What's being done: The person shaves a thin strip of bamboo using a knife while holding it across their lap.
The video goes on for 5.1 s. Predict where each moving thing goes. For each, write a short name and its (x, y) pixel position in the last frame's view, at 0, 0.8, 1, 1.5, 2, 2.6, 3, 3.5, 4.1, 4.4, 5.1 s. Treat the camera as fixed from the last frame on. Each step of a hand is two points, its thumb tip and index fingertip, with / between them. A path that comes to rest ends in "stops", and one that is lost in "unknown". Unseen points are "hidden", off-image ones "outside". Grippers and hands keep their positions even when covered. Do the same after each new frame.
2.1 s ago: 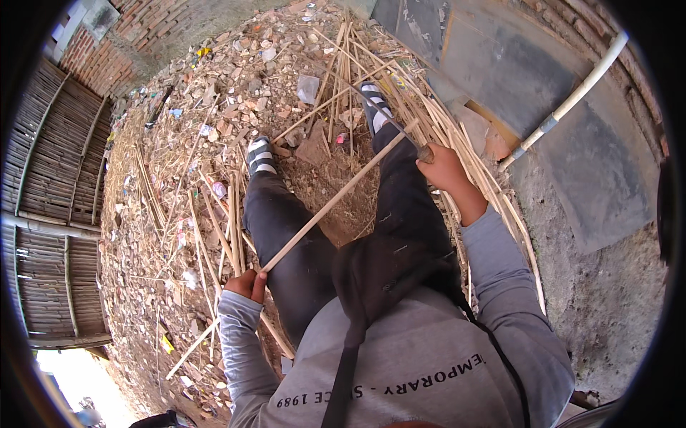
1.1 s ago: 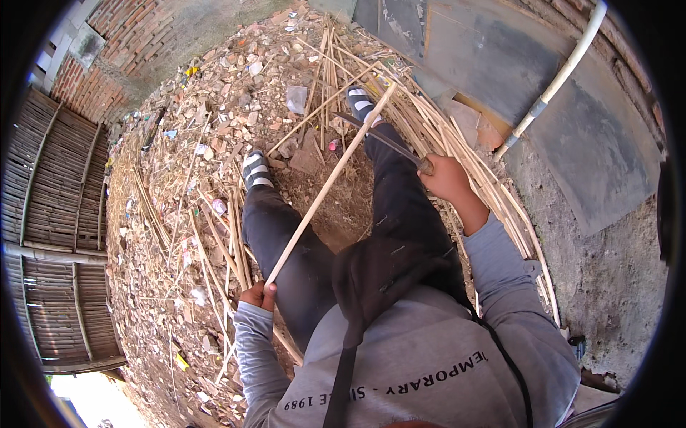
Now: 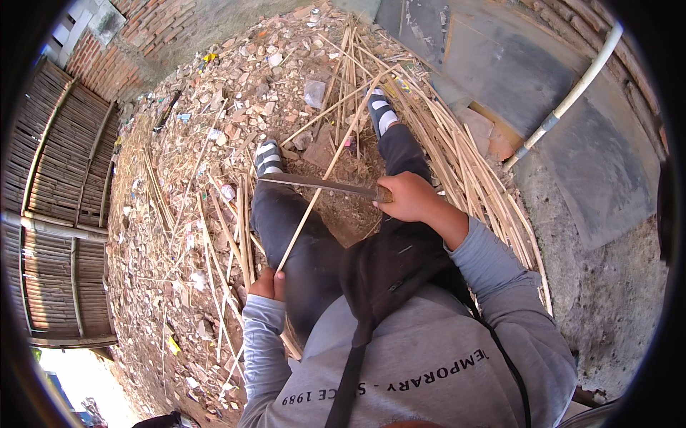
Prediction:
thin bamboo strip: (304, 218) (307, 228) (306, 228) (306, 232) (305, 234) (306, 232) stops
long-bladed knife: (330, 186) (316, 195) (340, 146) (325, 165) (317, 178) (341, 143) (328, 156) (325, 155) (349, 145) (326, 175) (343, 148)
right hand: (380, 205)/(381, 191) (371, 205)/(374, 195) (379, 174)/(383, 166) (373, 186)/(375, 178) (371, 192)/(372, 185) (385, 169)/(386, 161) (375, 181)/(379, 172) (378, 181)/(381, 175) (390, 174)/(393, 169) (381, 190)/(383, 183) (386, 175)/(390, 169)

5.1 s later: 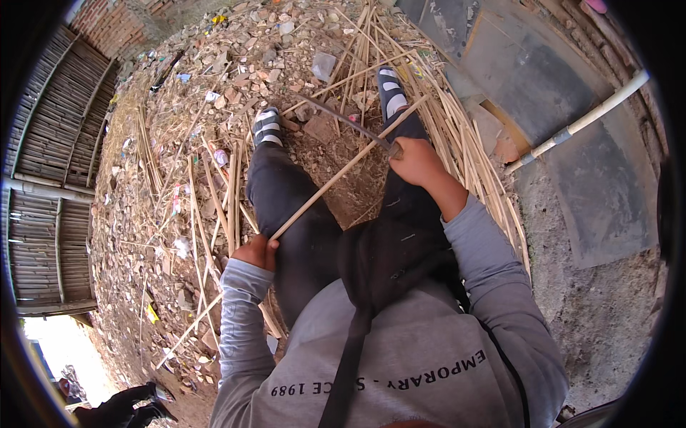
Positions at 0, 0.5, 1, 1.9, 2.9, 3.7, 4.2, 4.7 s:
long-bladed knife: (352, 124) (328, 144) (329, 155) (363, 118) (337, 150) (340, 150) (379, 107) (365, 112)
right hand: (393, 159)/(397, 153) (379, 174)/(382, 166) (386, 173)/(388, 166) (397, 157)/(400, 150) (393, 166)/(396, 159) (398, 166)/(400, 159) (410, 148)/(412, 144) (403, 152)/(406, 148)

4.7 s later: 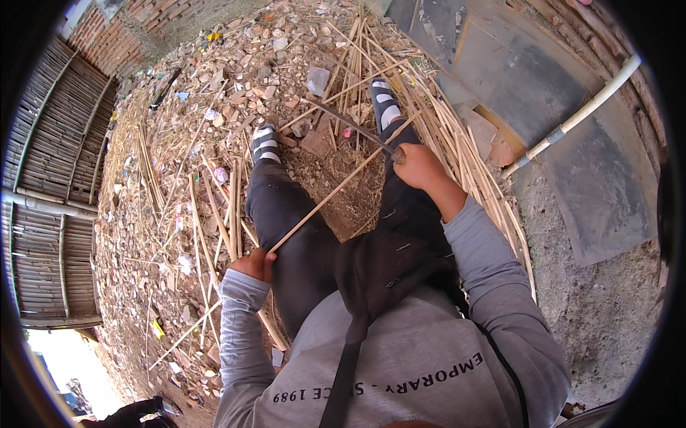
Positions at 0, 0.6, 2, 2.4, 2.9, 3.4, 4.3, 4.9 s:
long-bladed knife: (357, 126) (335, 163) (347, 156) (363, 146) (404, 128) (404, 126) (354, 130) (323, 172)
right hand: (396, 163)/(399, 158) (389, 181)/(392, 175) (399, 177)/(401, 171) (408, 171)/(411, 167) (421, 161)/(424, 157) (419, 163)/(421, 158) (393, 170)/(398, 164) (380, 186)/(382, 177)

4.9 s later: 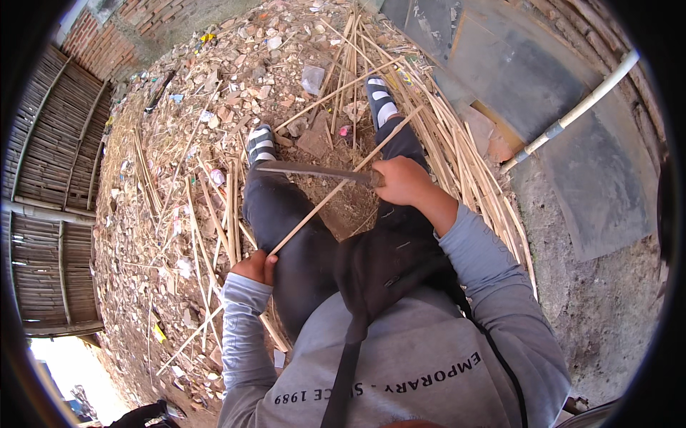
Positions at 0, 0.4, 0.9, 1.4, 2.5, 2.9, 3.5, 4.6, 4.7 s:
long-bladed knife: (323, 172) (325, 174) (312, 178) (313, 183) (346, 142) (317, 174) (336, 153) (352, 147) (329, 175)
right hand: (380, 186)/(382, 177) (382, 188)/(385, 181) (370, 191)/(373, 182) (375, 194)/(375, 185) (393, 175)/(394, 169) (376, 193)/(376, 185) (386, 182)/(386, 174) (396, 181)/(399, 175) (385, 195)/(388, 189)

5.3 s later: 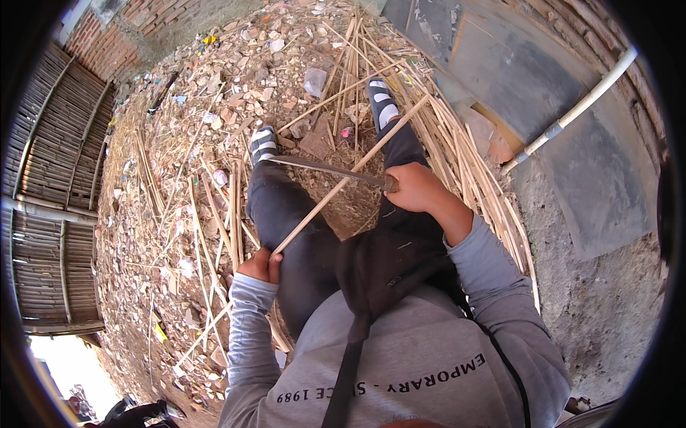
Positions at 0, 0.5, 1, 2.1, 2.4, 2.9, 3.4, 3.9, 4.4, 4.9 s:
long-bladed knife: (334, 170) (341, 162) (345, 157) (332, 177) (354, 143) (352, 150) (345, 145) (362, 139) (362, 139) (348, 150)
right hand: (390, 192)/(394, 185) (391, 194)/(396, 187) (393, 188)/(398, 181) (391, 192)/(394, 184) (397, 178)/(400, 172) stops

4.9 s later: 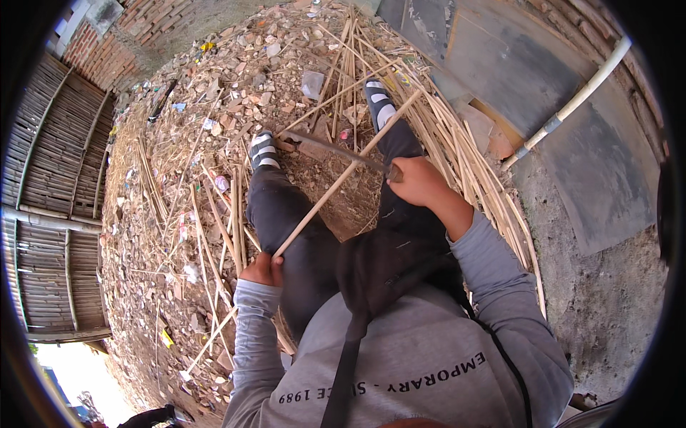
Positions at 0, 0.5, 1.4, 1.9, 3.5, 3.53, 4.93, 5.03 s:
thin bamboo strip: (310, 215) (310, 215) (311, 221) (311, 227) (304, 234) (303, 235) (298, 242) (300, 241)
long-bladed knife: (344, 153) (337, 157) (348, 157) (361, 149) (371, 148) (382, 139) (398, 129) (384, 141)
left hand: (278, 258)/(268, 265) (279, 258)/(269, 265) (271, 273)/(261, 281) (273, 270)/(261, 278) (271, 270)/(259, 277) (273, 268)/(260, 276) stops
right hand: (394, 178)/(397, 173) (392, 181)/(398, 175) (402, 183)/(407, 177) (411, 169)/(414, 164) (415, 174)/(419, 168) (419, 170)/(423, 165) (426, 169)/(431, 163) (419, 176)/(426, 171)

